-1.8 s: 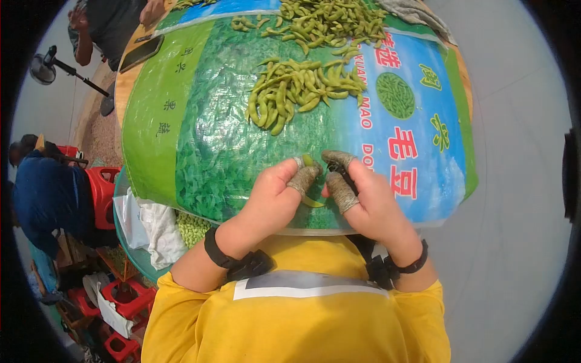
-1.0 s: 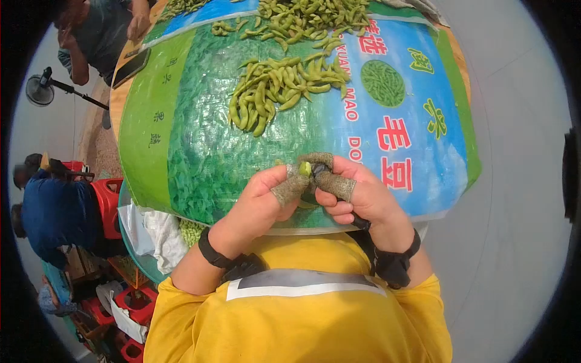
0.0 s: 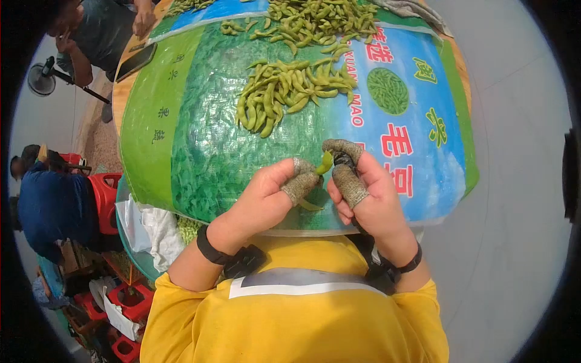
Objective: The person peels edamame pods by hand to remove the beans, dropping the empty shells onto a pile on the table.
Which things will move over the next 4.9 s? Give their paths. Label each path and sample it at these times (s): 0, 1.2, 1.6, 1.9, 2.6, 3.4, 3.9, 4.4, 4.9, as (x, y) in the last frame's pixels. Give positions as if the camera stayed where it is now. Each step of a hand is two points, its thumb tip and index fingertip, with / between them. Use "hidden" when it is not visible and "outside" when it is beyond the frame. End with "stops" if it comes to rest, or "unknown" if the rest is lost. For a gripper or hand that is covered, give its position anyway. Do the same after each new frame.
small black-handled knife: (344, 162) (329, 175) (353, 163) (341, 169) (343, 159) (281, 104) (326, 151) (340, 151) (329, 171)
green edamame pod: (324, 164) (315, 170) (325, 183) (320, 186) (309, 194) hidden hidden hidden hidden
green edamame pod: hidden hidden hidden hidden hidden hidden (294, 156) (307, 155) (309, 157)
left hand: (311, 181)/(317, 179) (305, 170)/(320, 179) (315, 192)/(319, 201) (312, 176)/(318, 188) (296, 179)/(303, 190) (229, 156)/(242, 148) (284, 168)/(292, 146) (303, 177)/(305, 172) (302, 180)/(300, 177)
right hand: (339, 177)/(327, 149) (326, 185)/(314, 165) (327, 169)/(327, 174) (322, 168)/(321, 168) (321, 187)/(326, 165) (265, 114)/(288, 109) (303, 166)/(313, 162) (322, 161)/(319, 152) (325, 183)/(313, 164)

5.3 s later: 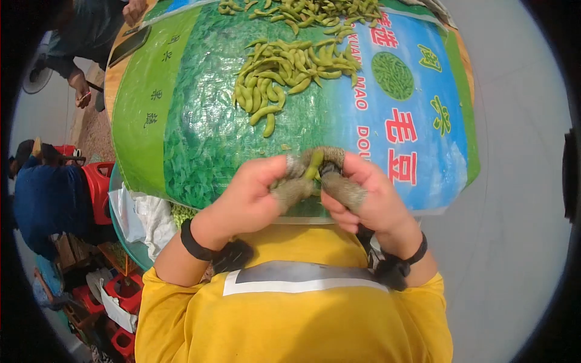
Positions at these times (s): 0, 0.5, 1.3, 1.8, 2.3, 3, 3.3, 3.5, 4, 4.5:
small black-handled knife: (330, 170) (328, 174) (329, 165) (348, 150) (336, 141) (339, 142) (343, 142) (339, 165) (322, 161) (324, 170)
green edamame pod: (314, 164) (308, 168) hidden hidden (302, 157) hidden hidden hidden hidden hidden
green edamame pod: hidden hidden hidden hidden hidden (304, 174) (311, 157) (307, 154) (304, 154) (302, 167)
handful of shelled beans: hidden hidden hidden (299, 164) (287, 173) (271, 186) (276, 174) hidden hidden hidden
left hand: (304, 193)/(308, 179) (304, 187)/(295, 176) (304, 139)/(314, 151) (296, 152)/(313, 143) (298, 170)/(316, 148) (289, 160)/(297, 160) (311, 174)/(320, 174) (304, 171)/(313, 169) (296, 170)/(297, 157) (308, 181)/(301, 174)
right hand: (329, 181)/(310, 158) (322, 189)/(306, 163) (323, 170)/(312, 139) (331, 159)/(334, 147) (317, 154)/(314, 150) (316, 153)/(322, 154) (325, 158)/(320, 145) (332, 177)/(323, 154) (320, 179)/(308, 149) (323, 180)/(305, 162)

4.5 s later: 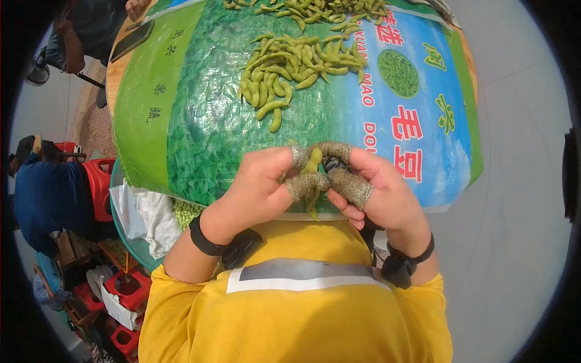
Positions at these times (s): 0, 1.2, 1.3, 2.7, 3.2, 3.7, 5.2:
small black-handled knife: (334, 165) (342, 145) (334, 148) (346, 123) (293, 102) (300, 115) (331, 165)
green edamame pod: (313, 162) hidden hidden (294, 126) (271, 175) (271, 175) hidden
handful of shelled beans: hidden hidden hidden (259, 168) (233, 166) hidden hidden
left hand: (317, 176)/(310, 170) (303, 142)/(319, 124) (307, 149)/(321, 139) (270, 134)/(280, 140) (237, 133)/(253, 138) (264, 144)/(275, 134) (297, 173)/(299, 164)
right hand: (333, 175)/(314, 157) (325, 148)/(327, 128) (314, 160)/(316, 149) (332, 126)/(328, 134) (285, 110)/(291, 97) (299, 120)/(305, 110) (325, 172)/(314, 146)

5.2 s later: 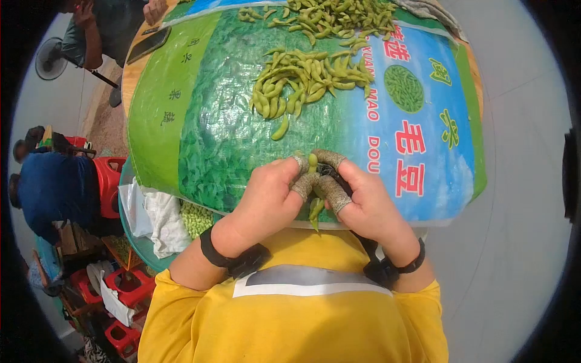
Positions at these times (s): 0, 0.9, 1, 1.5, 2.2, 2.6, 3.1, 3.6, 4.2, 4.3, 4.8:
small black-handled knife: (334, 176) (338, 177) (340, 172) (345, 171) (356, 175) (366, 165) (351, 156) (358, 164) (356, 163) (358, 161) (360, 158)
green edamame pod: (312, 163) (309, 165) (315, 163) (319, 155) (326, 154) (331, 172) (322, 180) (321, 181) (322, 176) (323, 175) (325, 165)
handful of shelled beans: hidden hidden hidden hidden (298, 174) (304, 186) (314, 196) (307, 178) (312, 190) (310, 193) (307, 192)
left hand: (301, 182)/(304, 174) (317, 176)/(323, 176) (319, 175)/(324, 182) (315, 163)/(329, 148) (325, 170)/(326, 161) (333, 188)/(322, 176) (317, 167)/(329, 171) (311, 161)/(320, 155) (324, 167)/(337, 159) (322, 163)/(331, 163) (323, 164)/(323, 166)
right hand: (328, 182)/(318, 157) (326, 188)/(311, 162) (330, 181)/(318, 158) (332, 173)/(330, 159) (335, 180)/(340, 165) (345, 166)/(345, 170) (335, 156)/(334, 158) (343, 172)/(339, 169) (335, 172)/(331, 170) (332, 171)/(330, 167) (336, 167)/(333, 159)

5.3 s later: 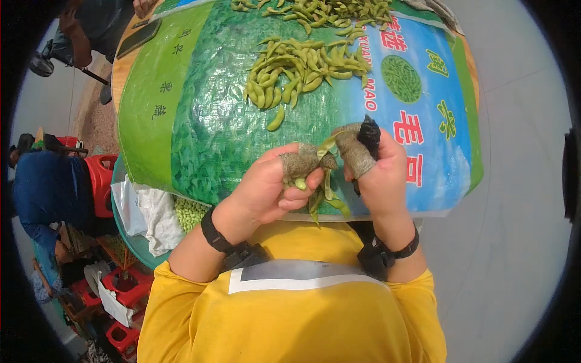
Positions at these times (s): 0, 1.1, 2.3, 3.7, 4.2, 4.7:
small black-handled knife: (369, 138) (286, 123) (346, 171) (335, 184) (334, 177) (341, 165)
green edamame pod: (277, 120) hidden (307, 162) (307, 168) (314, 166) (315, 174)
left hand: (305, 159)/(319, 159) (168, 200)/(164, 201) (309, 183)/(315, 184) (313, 182)/(301, 175) (307, 165)/(315, 167) (310, 190)/(321, 193)
right hand: (340, 143)/(337, 137) (281, 131)/(290, 119) (333, 182)/(329, 162) (326, 197)/(308, 166) (328, 186)/(319, 159) (328, 174)/(326, 162)

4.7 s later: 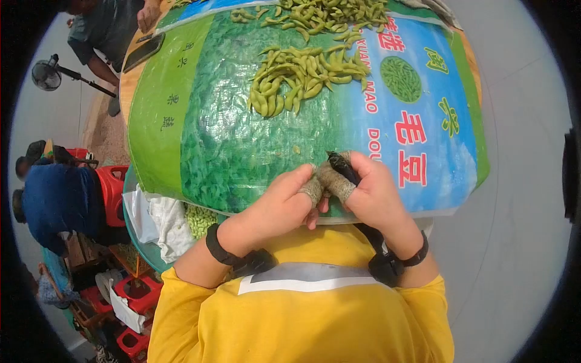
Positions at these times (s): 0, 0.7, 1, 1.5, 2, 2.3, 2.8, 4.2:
small black-handled knife: (343, 168) (346, 166) (341, 170) (335, 179) (332, 104) (331, 151) (331, 181) (342, 172)
green edamame pod: (318, 177) (321, 188) (314, 196) (300, 211) (300, 211) hidden hidden hidden
green edamame pod: hidden hidden hidden hidden (313, 113) (295, 144) (310, 165) (325, 167)
left hand: (314, 193)/(324, 196) (321, 196)/(321, 195) (313, 179)/(310, 179) (275, 160)/(288, 169) (281, 163)/(293, 167) (304, 160)/(319, 157) (309, 182)/(306, 179) (323, 186)/(319, 176)
right hand: (330, 177)/(329, 165) (329, 182)/(332, 181) (321, 178)/(328, 168) (319, 199)/(321, 181) (312, 112)/(325, 113) (315, 158)/(311, 160) (326, 195)/(319, 165) (342, 183)/(326, 164)

